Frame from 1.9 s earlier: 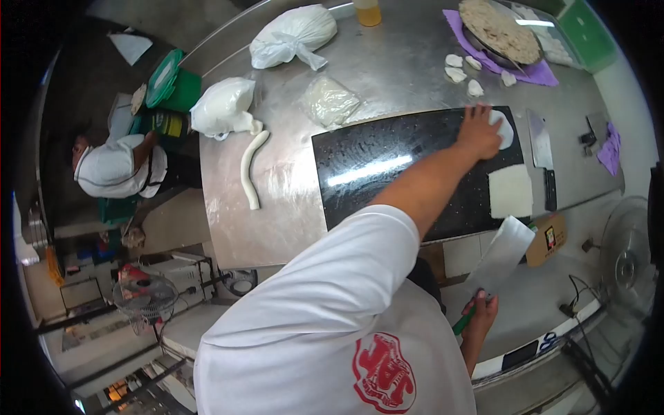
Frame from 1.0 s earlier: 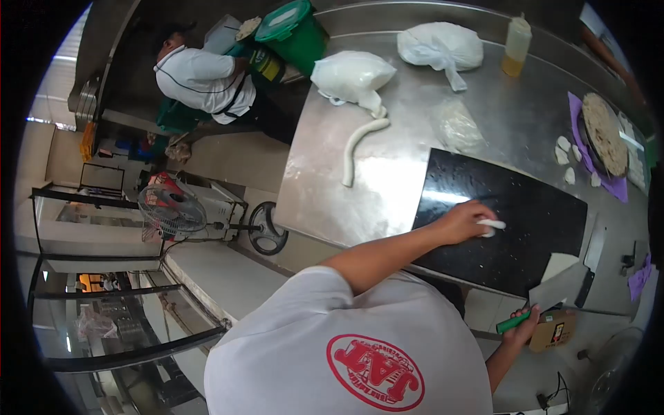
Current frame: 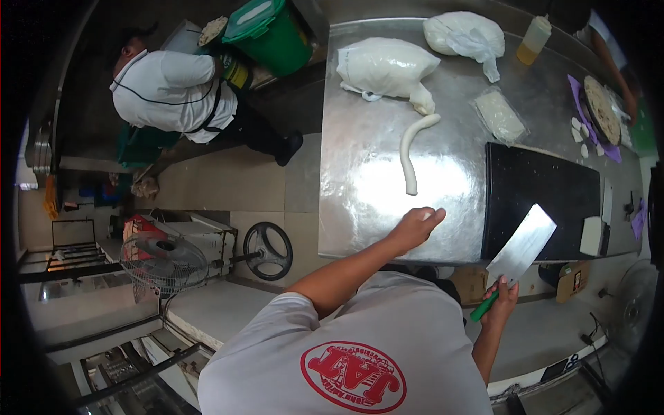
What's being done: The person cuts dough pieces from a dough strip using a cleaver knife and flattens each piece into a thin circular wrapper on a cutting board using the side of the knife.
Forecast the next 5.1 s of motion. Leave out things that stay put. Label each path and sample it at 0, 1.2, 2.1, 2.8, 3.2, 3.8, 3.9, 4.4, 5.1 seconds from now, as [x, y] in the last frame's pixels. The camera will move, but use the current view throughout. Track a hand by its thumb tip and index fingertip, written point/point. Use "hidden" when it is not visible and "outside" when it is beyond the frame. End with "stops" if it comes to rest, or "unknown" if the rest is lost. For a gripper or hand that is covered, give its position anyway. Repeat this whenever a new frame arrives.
green-handled cleaver: [517, 252] [590, 282] [579, 249] [502, 278] [531, 257] [505, 275] [510, 274] [519, 275] [539, 254]
white dough wrapper: [438, 213] hidden hidden hidden [532, 244] stops
left hand: [441, 211]/[435, 227] [533, 260]/[545, 237] [537, 257]/[550, 233] [521, 272]/[538, 259] [540, 256]/[556, 244] [517, 281]/[531, 273] [517, 284]/[531, 276] [524, 282]/[537, 273] [550, 253]/[563, 241]
right hand: [503, 274]/[502, 276] [578, 302]/[571, 302] [575, 260]/[568, 263] [503, 286]/[499, 286] [532, 264]/[524, 268] [495, 285]/[508, 277] [501, 287]/[510, 285] [511, 284]/[518, 283] [533, 266]/[539, 263]

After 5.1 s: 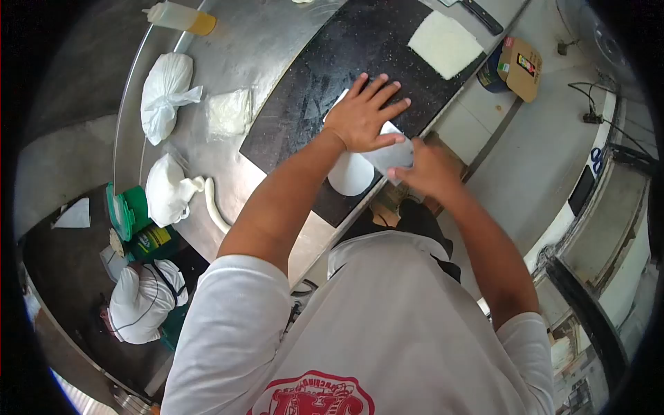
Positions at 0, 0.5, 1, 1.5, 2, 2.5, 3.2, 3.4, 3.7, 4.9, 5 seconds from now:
green-handled cleaver: [389, 154] [398, 157] [397, 147] [362, 173] [362, 176] [427, 153] [450, 66] [389, 112] [337, 162] [306, 131] [304, 131]
long dough strip: [213, 207] [213, 207] [213, 207] [213, 207] [213, 207] [213, 207] [213, 207] [220, 214] [248, 244] [231, 224] [240, 229]
white dough wrapper: [351, 174] [351, 174] [351, 174] [346, 172] [351, 177] [408, 75] [372, 2] stops
left hand: [401, 138]/[407, 102] [412, 146]/[419, 107] [410, 131]/[420, 94] [322, 172]/[314, 144] [344, 171]/[342, 161] [413, 73]/[404, 44] [275, 215]/[258, 211] [252, 231]/[233, 232] [260, 277]/[249, 264] [237, 239]/[221, 240] [247, 241]/[229, 242]
right hand: [395, 173]/[411, 151] [404, 177]/[419, 157] [405, 166]/[422, 143] [362, 205]/[380, 188] [368, 204]/[381, 187] [454, 190]/[460, 174] [456, 90]/[456, 95] [404, 137]/[407, 142] [353, 189]/[359, 187] [325, 149]/[333, 147] [323, 149]/[331, 148]

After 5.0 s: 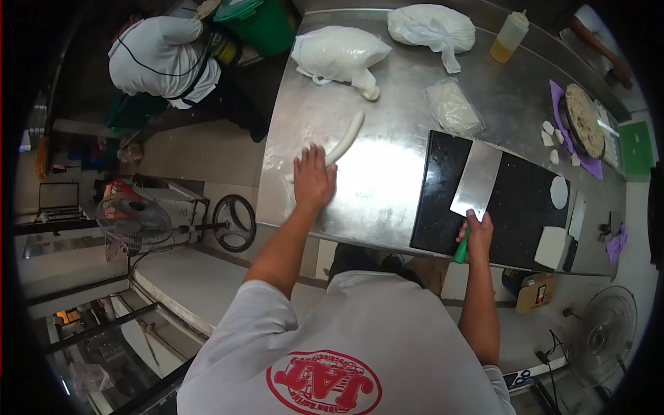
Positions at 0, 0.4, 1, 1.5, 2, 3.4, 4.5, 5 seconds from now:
green-handled cleaver: [475, 187] [474, 185] [474, 187] [474, 185] [474, 185] [324, 214] [494, 260] [453, 250]
long dough strip: [338, 150] [341, 179] [330, 174] [331, 162] [340, 197] [338, 159] [358, 133] [358, 133]
left hand: [335, 165]/[319, 144] [376, 204]/[358, 175] [377, 183]/[363, 154] [394, 136]/[371, 113] [392, 216]/[385, 186] [306, 206]/[303, 198] [479, 247]/[493, 226] [471, 256]/[493, 247]
right hand: [470, 208]/[470, 212] [465, 209]/[467, 212] [465, 212]/[466, 213] [467, 209]/[467, 211] [466, 209]/[466, 211] [352, 246]/[351, 240] [486, 283]/[479, 286] [451, 264]/[447, 268]

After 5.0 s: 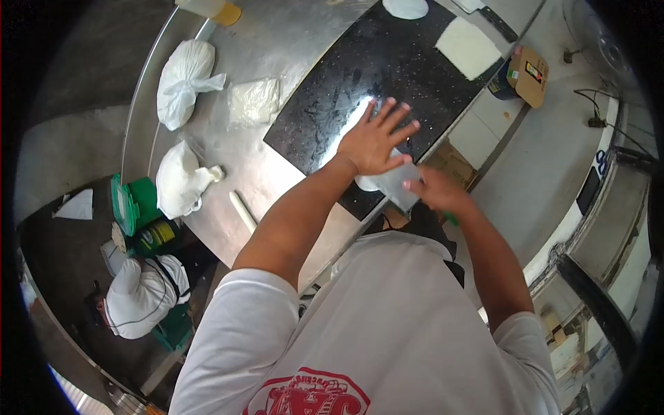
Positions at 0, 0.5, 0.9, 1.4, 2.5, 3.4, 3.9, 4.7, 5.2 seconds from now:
green-handled cleaver: [392, 178] [399, 177] [405, 165] [405, 159] [410, 180] [421, 150] [371, 181] [445, 171] [467, 155]
white dough wrapper: [366, 183] [366, 183] [366, 183] [366, 183] [366, 183] [366, 183] [358, 176] [457, 163] [475, 142]
left hand: [409, 165]/[417, 130] [413, 161]/[425, 128] [415, 153]/[426, 120] [418, 146]/[426, 113] [425, 162]/[434, 128] [433, 138]/[442, 102] [336, 162]/[332, 136] [445, 162]/[450, 145] [463, 128]/[463, 116]
right hand: [406, 189]/[412, 190] [401, 193]/[413, 174] [406, 189]/[422, 166] [413, 183]/[427, 160] [412, 198]/[423, 170] [427, 167]/[442, 146] [375, 206]/[388, 188] [464, 187]/[461, 171] [485, 166]/[479, 151]

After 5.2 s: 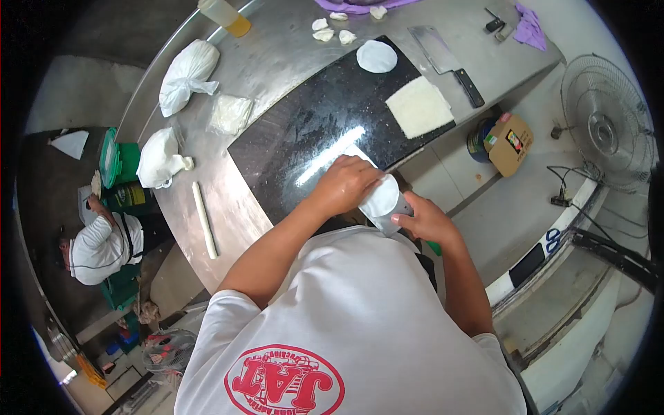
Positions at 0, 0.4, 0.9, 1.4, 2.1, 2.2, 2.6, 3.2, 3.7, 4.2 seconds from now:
green-handled cleaver: [382, 205] [398, 210] [401, 206] [401, 201] [444, 165] [464, 146] [373, 163] [215, 255] [352, 233] [412, 140]
white dough wrapper: [382, 195] [400, 204] [410, 206] [406, 201] [371, 66] stops
left hand: [376, 181]/[380, 171] [403, 194]/[412, 176] [400, 208]/[400, 198] [398, 184]/[401, 179] [343, 126]/[338, 112] [332, 180]/[334, 172] [224, 249]/[218, 249] [219, 255]/[215, 253] [299, 218]/[294, 192] [333, 192]/[334, 160]
right hand: [394, 219]/[397, 204] [407, 225]/[412, 214] [412, 227]/[417, 217] [412, 223]/[418, 212] [434, 207]/[436, 200] [445, 172]/[443, 166] [378, 191]/[381, 190] [240, 265]/[238, 261] [364, 271]/[374, 269] [413, 159]/[411, 162]

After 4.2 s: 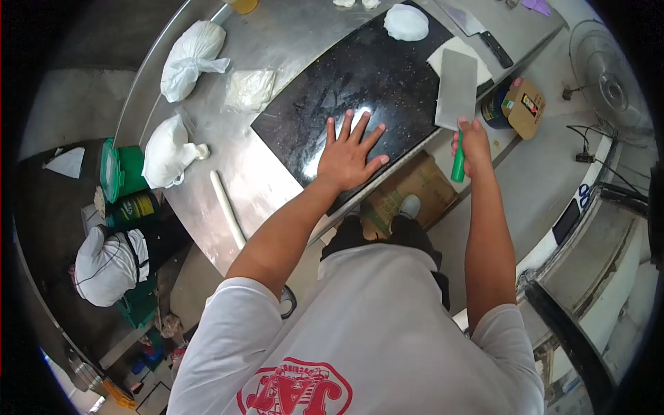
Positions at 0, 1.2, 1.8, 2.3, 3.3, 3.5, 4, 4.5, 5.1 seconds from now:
green-handled cleaver: [456, 99] [374, 209] [382, 200] [396, 195] [367, 164] [342, 183] [384, 189] [483, 122] [348, 169]
white dough wrapper: hidden hidden hidden [340, 155] [353, 166] [338, 178] [382, 185] [399, 25] [399, 25]
left hand: [384, 157]/[380, 124] [385, 203]/[401, 177] [398, 191]/[413, 165] [408, 197]/[422, 167] [343, 127]/[339, 103] [328, 165]/[332, 140] [381, 166]/[385, 161] [382, 65]/[373, 55] [248, 241]/[237, 246]
right hand: [460, 118]/[457, 122] [372, 228]/[391, 206] [385, 214]/[405, 197] [396, 212]/[415, 194] [360, 196]/[381, 183] [343, 208]/[360, 196] [395, 212]/[400, 200] [493, 159]/[494, 152] [364, 200]/[367, 196]

